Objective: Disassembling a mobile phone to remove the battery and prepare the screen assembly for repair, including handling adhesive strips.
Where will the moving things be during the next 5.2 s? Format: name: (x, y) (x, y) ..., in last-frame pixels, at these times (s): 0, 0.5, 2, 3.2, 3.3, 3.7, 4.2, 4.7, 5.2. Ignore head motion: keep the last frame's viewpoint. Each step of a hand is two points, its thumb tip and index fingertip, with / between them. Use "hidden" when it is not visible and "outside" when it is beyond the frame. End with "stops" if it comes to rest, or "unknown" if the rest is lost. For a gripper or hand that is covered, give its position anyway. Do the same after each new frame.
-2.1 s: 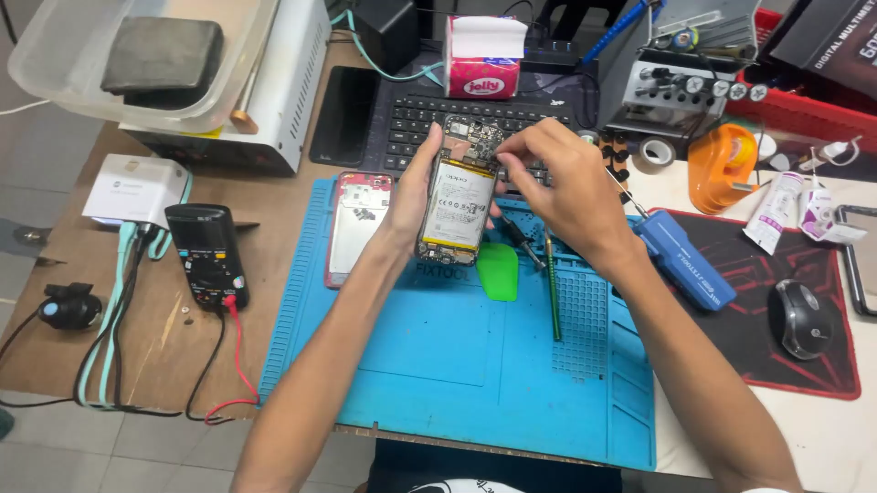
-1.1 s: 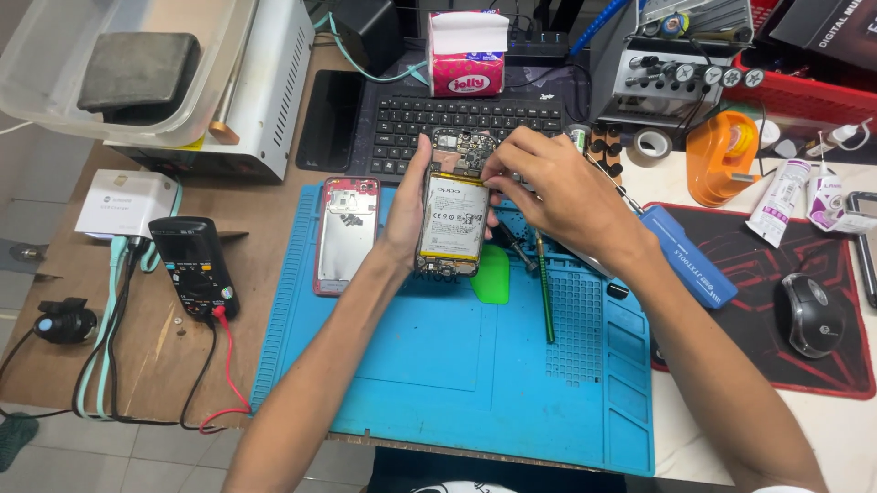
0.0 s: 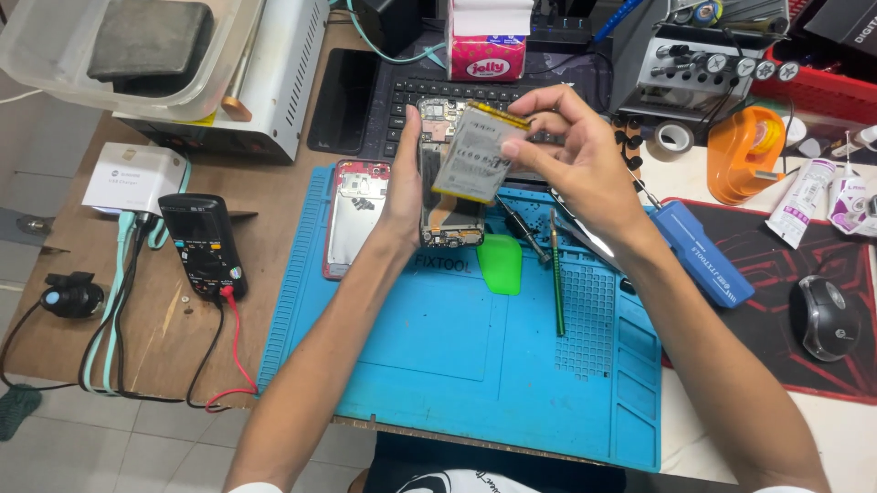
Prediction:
phone frame with black screen: (447, 175) (363, 137) (284, 136) (303, 139) (314, 140) (373, 151) (458, 180) (480, 194) (479, 194)
silver phone battery with yellow edges: (478, 155) (496, 171) (363, 191) (359, 224) stops
phone motherboard: (438, 119) (359, 85) (271, 87) (294, 89) (308, 91) (377, 103) (466, 130) (479, 142) (478, 140)
left hand: (406, 110)/(489, 151) (318, 71)/(397, 112) (221, 73)/(313, 110) (244, 71)/(334, 117) (259, 70)/(340, 113) (340, 78)/(408, 135) (427, 111)/(494, 148) (446, 131)/(519, 167) (442, 137)/(516, 168)
right hand: (507, 146)/(516, 116) (499, 138)/(483, 147) (375, 172)/(378, 159) (385, 188)/(376, 188) (386, 185)/(376, 183) (433, 175)/(426, 176) (504, 146)/(498, 142) (492, 175)/(494, 164) (500, 170)/(505, 158)

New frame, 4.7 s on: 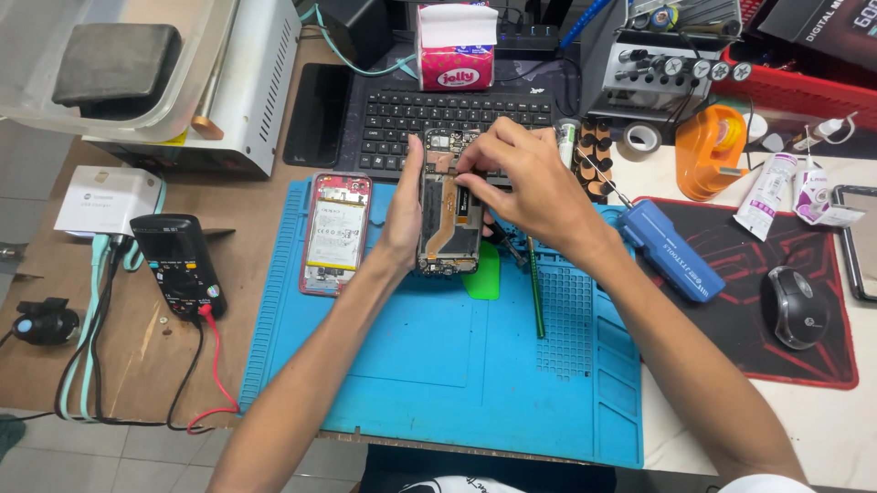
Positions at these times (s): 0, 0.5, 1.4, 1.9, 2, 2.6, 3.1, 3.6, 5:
phone frame with black screen: (451, 201) (450, 201) (461, 212) (461, 225) (461, 226) (461, 225) (454, 217) (441, 207) (261, 146)
phone motherboard: (447, 151) (445, 149) (470, 163) (483, 179) (484, 179) (485, 181) (471, 166) (471, 150) (339, 190)
left hand: (413, 142)/(488, 174) (410, 147)/(485, 174) (428, 148)/(503, 188) (450, 153)/(510, 213) (453, 150)/(510, 217) (469, 164)/(498, 195) (444, 146)/(505, 193) (423, 137)/(489, 178) (182, 94)/(277, 110)
right hand: (461, 182)/(462, 172) (469, 178)/(472, 166) (494, 161)/(493, 152) (505, 179)/(505, 174) (502, 179)/(502, 175) (507, 179)/(508, 174) (489, 178)/(484, 153) (495, 148)/(486, 137) (333, 177)/(327, 173)

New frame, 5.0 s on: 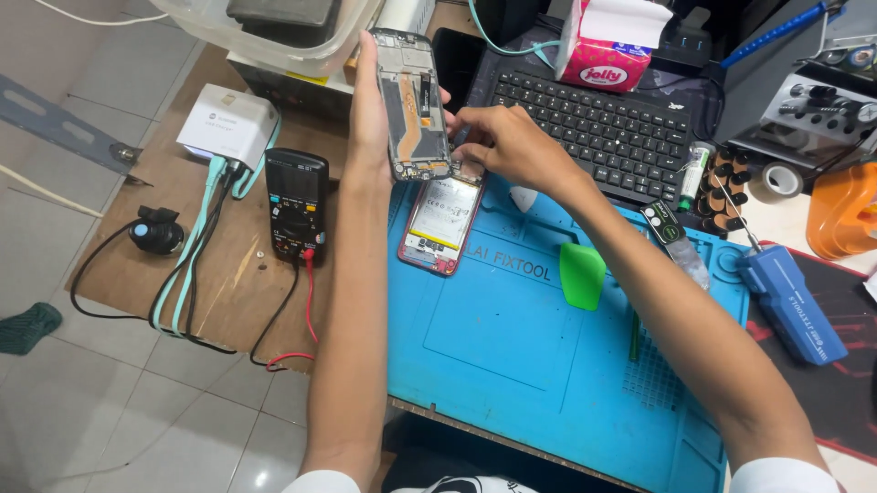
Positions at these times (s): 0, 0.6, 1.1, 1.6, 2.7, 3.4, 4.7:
phone frame with black screen: (411, 105) (412, 105) (413, 105) (414, 105) (416, 105) (414, 106) (554, 175)
left hand: (361, 36)/(433, 72) (362, 35)/(436, 72) (364, 39)/(439, 73) (365, 37)/(438, 73) (368, 37)/(440, 74) (366, 39)/(438, 75) (539, 99)/(599, 152)
right hand: (456, 152)/(450, 146) (462, 145)/(454, 141) (478, 186)/(484, 185) (463, 204)/(469, 181) (458, 192)/(456, 186) (457, 199)/(473, 141) (624, 177)/(611, 174)

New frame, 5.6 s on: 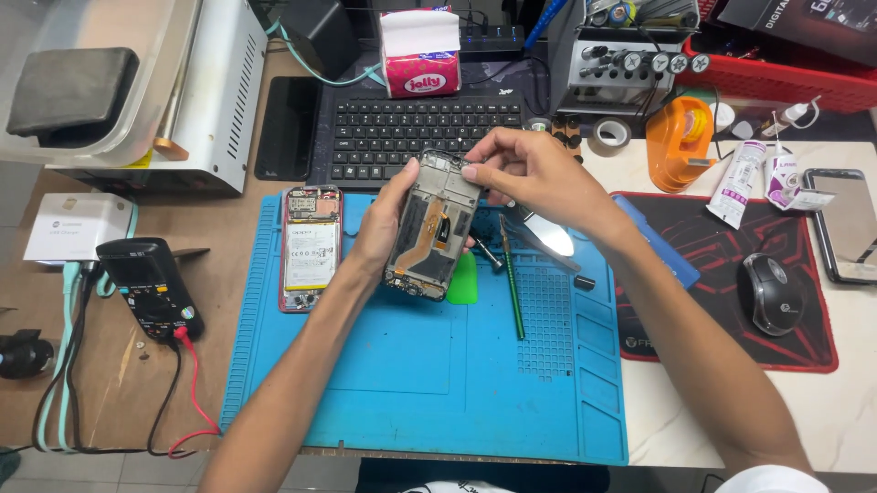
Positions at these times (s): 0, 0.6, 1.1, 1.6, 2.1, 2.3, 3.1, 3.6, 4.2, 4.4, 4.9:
phone frame with black screen: (433, 226) (421, 201) (417, 221) (418, 205) (417, 194) (409, 202) (407, 206) (402, 202) (396, 204) (398, 203) (407, 207)
thin metal pry blade with black label: (548, 233) (548, 233) (535, 216) (496, 170) (497, 137) (503, 130) (444, 168) (440, 190) (426, 178) (428, 181) (437, 190)
left hand: (422, 174)/(466, 178) (429, 179)/(455, 182) (384, 173)/(466, 161) (443, 195)/(450, 139) (444, 182)/(448, 135) (409, 165)/(435, 136) (377, 145)/(440, 143) (447, 199)/(434, 149) (434, 181)/(418, 145) (431, 176)/(418, 142) (436, 191)/(425, 165)
right hand: (467, 176)/(462, 167) (514, 169)/(527, 171) (528, 215)/(538, 199) (486, 194)/(487, 172) (481, 162)/(479, 155) (477, 154)/(470, 148) (479, 159)/(480, 160) (468, 184)/(467, 181) (461, 194)/(465, 195) (458, 200)/(464, 203) (462, 214)/(472, 211)

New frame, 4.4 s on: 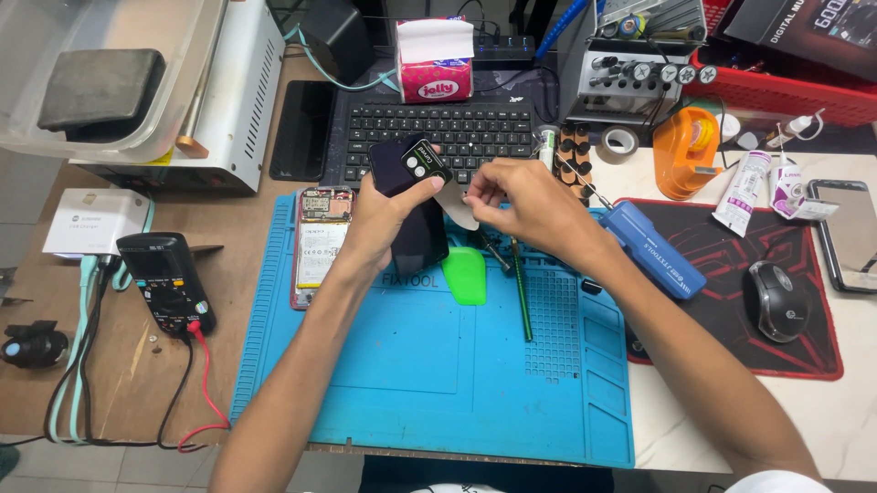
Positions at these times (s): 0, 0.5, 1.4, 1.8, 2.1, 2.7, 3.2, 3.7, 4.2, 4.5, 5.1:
phone frame with black screen: (411, 205) (418, 210) (390, 194) (393, 195) (389, 193) (374, 186) (399, 197) (418, 205) (422, 212) (427, 216) (430, 218)
thin metal pry blade with black label: (441, 185) (448, 194) (419, 170) (421, 169) (421, 168) (404, 160) (432, 174) (515, 114) (537, 174) (539, 185) (528, 199)
left hand: (444, 180)/(431, 147) (448, 196)/(437, 170) (422, 167)/(407, 136) (425, 168)/(409, 137) (425, 163)/(404, 134) (413, 157)/(385, 126) (437, 172)/(421, 137) (368, 141)/(448, 138) (370, 165)/(458, 154) (382, 180)/(464, 161) (384, 188)/(459, 153)
right hand: (470, 204)/(475, 207) (473, 218)/(483, 215) (486, 219)/(474, 210) (451, 219)/(456, 219) (452, 220)/(457, 217) (461, 215)/(492, 223) (458, 208)/(459, 199) (474, 157)/(482, 143) (467, 166)/(479, 158) (474, 170)/(491, 163) (469, 174)/(481, 168)

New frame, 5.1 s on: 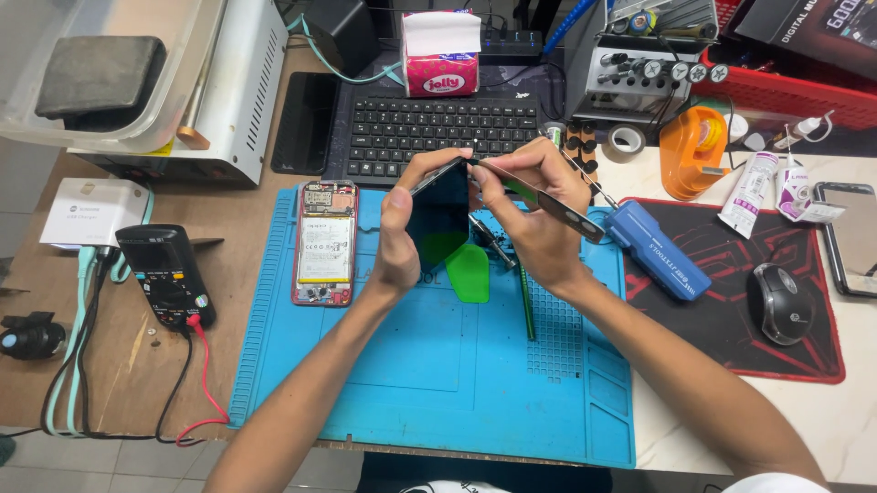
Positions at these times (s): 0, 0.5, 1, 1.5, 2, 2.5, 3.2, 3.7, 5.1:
phone frame with black screen: (438, 216) (443, 215) (436, 216) (433, 214) (430, 212) (430, 214) (418, 235) (425, 223) (435, 232)
thin metal pry blade with black label: (539, 199) (527, 204) (517, 204) (510, 208) (515, 206) (523, 193) (516, 188) (521, 178) (519, 181)
left hand: (393, 185)/(469, 150) (415, 195)/(470, 158) (405, 183)/(461, 154) (395, 173)/(450, 147) (388, 171)/(450, 149) (381, 168)/(460, 151) (382, 154)/(457, 165) (375, 146)/(454, 146) (386, 158)/(456, 153)
right hand: (479, 172)/(491, 166) (476, 172)/(482, 167) (466, 182)/(472, 177) (459, 185)/(464, 184) (463, 186)/(468, 184) (466, 179)/(470, 176) (450, 202)/(449, 180) (476, 179)/(479, 164) (462, 192)/(457, 181)

